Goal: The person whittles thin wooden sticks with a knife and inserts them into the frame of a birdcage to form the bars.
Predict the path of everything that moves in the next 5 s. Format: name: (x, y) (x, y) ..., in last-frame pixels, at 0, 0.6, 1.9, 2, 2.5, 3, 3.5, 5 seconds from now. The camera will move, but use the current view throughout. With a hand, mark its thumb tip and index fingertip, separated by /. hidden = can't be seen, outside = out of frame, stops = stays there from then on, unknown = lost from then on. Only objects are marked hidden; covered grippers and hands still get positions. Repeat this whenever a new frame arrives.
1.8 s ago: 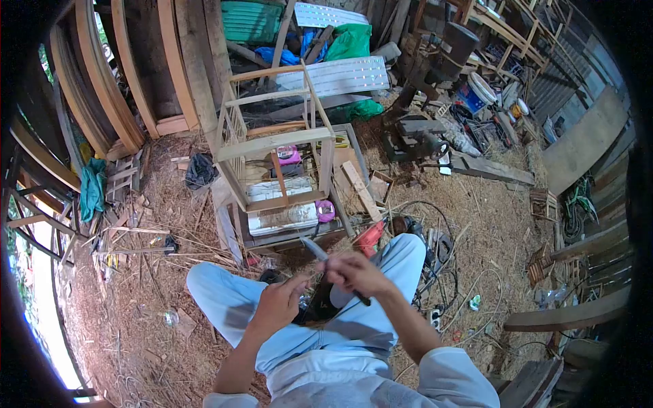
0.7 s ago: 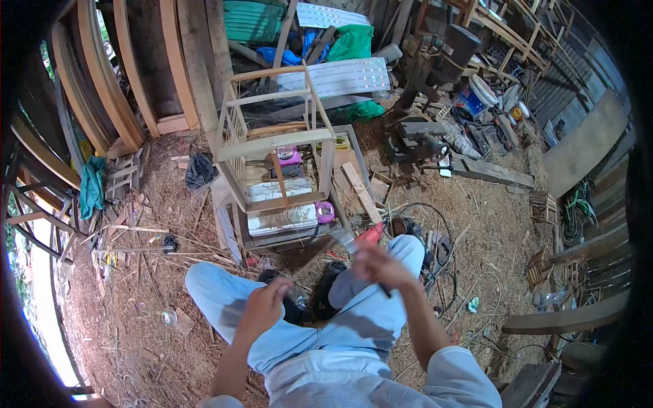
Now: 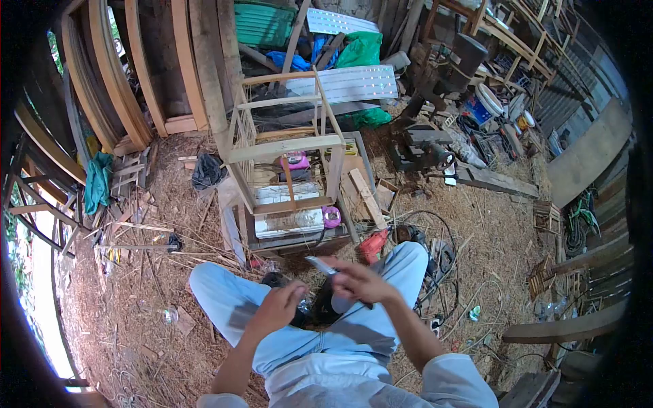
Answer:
dark-handled knife: (338, 278) (334, 277) (401, 247) (355, 263) (376, 250) (324, 275) (332, 278) (314, 268)
thin wooden stick: (311, 287) (316, 269) (286, 264) (305, 266) (324, 276) (310, 269) (308, 278) (270, 251)
left hand: (299, 287)/(303, 282) (296, 285)/(304, 275) (260, 291)/(264, 289) (282, 288)/(286, 284) (281, 303)/(286, 296) (293, 283)/(296, 277) (301, 288)/(306, 283) (264, 247)/(260, 236)
right hand: (336, 271)/(324, 267) (335, 269)/(320, 262) (400, 226)/(389, 230) (352, 256)/(343, 244) (371, 237)/(362, 246) (321, 269)/(307, 259) (328, 270)/(311, 266) (297, 260)/(289, 260)

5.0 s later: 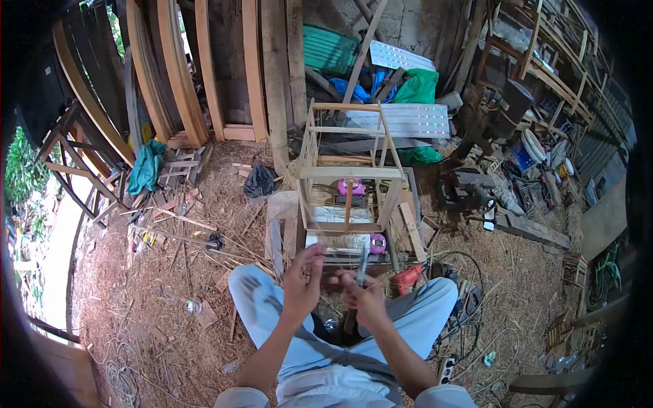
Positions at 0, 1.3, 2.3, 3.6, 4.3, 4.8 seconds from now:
dark-handled knife: (359, 284) (385, 296) (427, 269) (383, 295) (462, 264) (405, 282)
thin wooden stick: (324, 262) (364, 301) (365, 278) (361, 302) (341, 277) (365, 292)
left hand: (320, 257)/(318, 247) (351, 304)/(354, 308) (329, 300)/(329, 302) (353, 304)/(353, 313) (312, 302)/(313, 307) (335, 308)/(336, 308)
right hand: (346, 274)/(338, 273) (380, 287)/(367, 293) (431, 254)/(420, 250) (381, 289)/(370, 294) (466, 246)/(451, 242) (402, 272)/(388, 278)

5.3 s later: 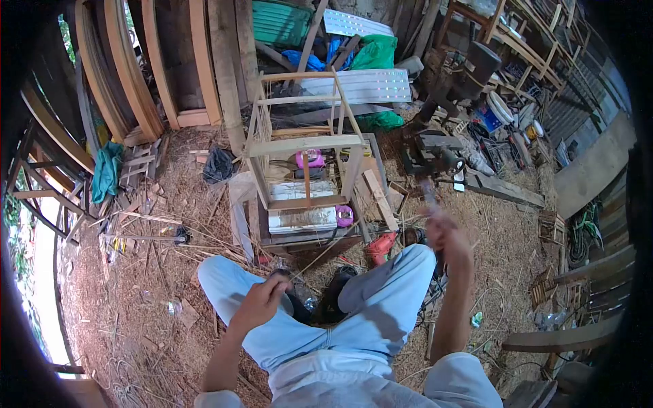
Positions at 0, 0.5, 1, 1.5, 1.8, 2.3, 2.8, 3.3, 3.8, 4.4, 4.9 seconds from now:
dark-handled knife: (437, 224) (379, 245) (363, 257) (345, 266) (378, 239) (385, 239) (364, 188) (362, 190) stops
thin wooden stick: (316, 259) (327, 266) (325, 265) (310, 258) (326, 258) (320, 257) (287, 251) (322, 231) (346, 200) (361, 207) (359, 204)
left hand: (285, 284)/(285, 285) (291, 290)/(293, 286) (304, 286)/(305, 285) (293, 269)/(293, 265) (287, 279)/(289, 273) (268, 281)/(275, 275) (251, 258)/(252, 254) (299, 254)/(300, 247) (301, 190)/(296, 176) (298, 188)/(289, 176) (289, 191)/(286, 178)
right hand: (436, 210)/(424, 214) (375, 231)/(363, 239) (356, 247)/(345, 253) (340, 255)/(330, 247) (375, 224)/(358, 225) (382, 222)/(368, 227) (358, 192)/(362, 180) (366, 194)/(351, 181) (349, 206)/(344, 192) (335, 194)/(332, 183) (329, 191)/(329, 182)

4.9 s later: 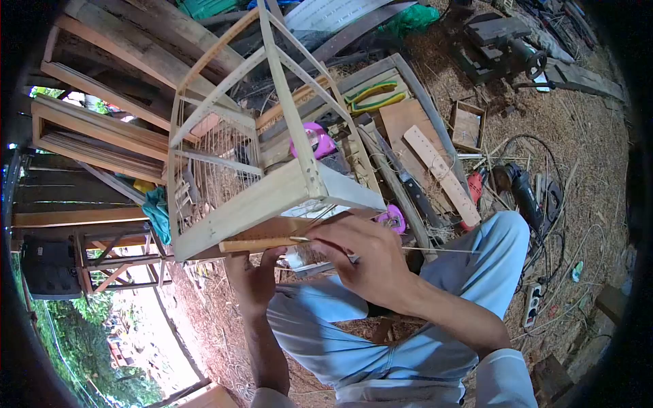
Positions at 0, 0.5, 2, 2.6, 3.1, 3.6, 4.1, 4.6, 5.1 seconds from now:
dark-handled knife: (406, 181) (406, 181) (406, 181) hidden hidden hidden (385, 266) (310, 376) outside
thin wooden stick: (388, 247) (376, 255) (322, 320) (239, 335) (253, 331) (305, 338) (281, 351) (272, 374) (261, 387)
left hand: (278, 241)/(263, 229) (282, 243)/(263, 229) (317, 314)/(314, 295) (238, 347)/(241, 337) (245, 339)/(248, 329) (277, 339)/(280, 326) (254, 354)/(257, 343) (266, 374)/(266, 364) (268, 386)/(263, 384)
right hand: (326, 241)/(319, 228) (311, 246)/(303, 233) (296, 307)/(286, 291) (405, 196)/(398, 181) (403, 182)/(408, 151) (376, 320)/(376, 302) (370, 281)/(389, 273) (256, 379)/(255, 361) (246, 400)/(249, 376)

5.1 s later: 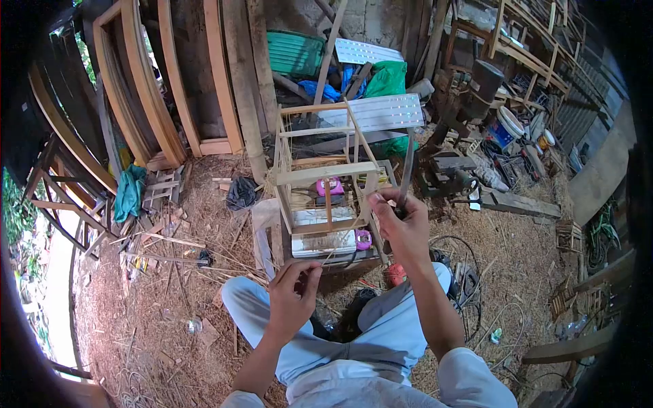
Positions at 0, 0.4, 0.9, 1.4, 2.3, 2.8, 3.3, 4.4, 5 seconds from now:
dark-handled knife: (405, 184) (339, 273) (347, 283) (344, 279) (399, 243) (356, 273) (380, 256) (371, 250) (342, 269)
thin wooden stick: (345, 233) (334, 275) (344, 288) (343, 286) (363, 273) (341, 282) (356, 276) (319, 253) (315, 204)
left hand: (319, 267)/(316, 263) (325, 275)/(325, 271) (336, 289)/(337, 286) (334, 286)/(330, 284) (327, 299)/(325, 298) (333, 277)/(331, 274) (331, 296)/(330, 293) (278, 234)/(271, 223) (319, 229)/(314, 220)
right hand: (373, 197)/(371, 194) (340, 268)/(318, 262) (346, 282)/(325, 276) (346, 277)/(327, 277) (399, 238)/(389, 246) (358, 266)/(343, 244) (379, 252)/(364, 264) (356, 249)/(351, 248) (326, 273)/(323, 272)

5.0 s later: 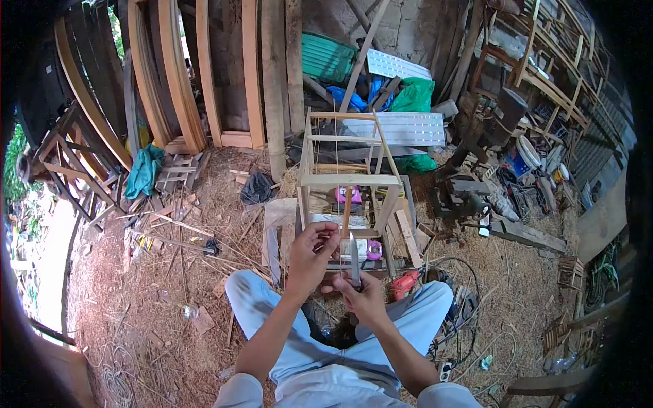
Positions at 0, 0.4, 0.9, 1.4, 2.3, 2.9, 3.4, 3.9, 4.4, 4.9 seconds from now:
dark-handled knife: (355, 275) (359, 278) (362, 253) (391, 254) (397, 248) (399, 265) (428, 245) (426, 242) (368, 271) (364, 262)
thin wooden stick: (338, 209) (339, 217) (371, 243) (411, 240) (391, 264) (368, 264) (379, 271) (375, 270) (428, 242) (420, 229)
left hand: (339, 234)/(335, 225) (338, 234)/(339, 227) (348, 258)/(347, 251) (354, 275)/(352, 270) (341, 276)/(341, 272) (335, 265)/(334, 262) (339, 278)/(341, 275) (330, 278)/(332, 274) (355, 275)/(356, 271) (358, 270)/(355, 267)
right hand: (337, 278)/(334, 276) (341, 275)/(335, 278) (363, 252)/(351, 229) (389, 253)/(378, 257) (392, 253)/(381, 259) (393, 263)/(387, 242) (426, 241)/(413, 229) (426, 232)/(414, 236) (368, 268)/(356, 274) (364, 261)/(356, 267)

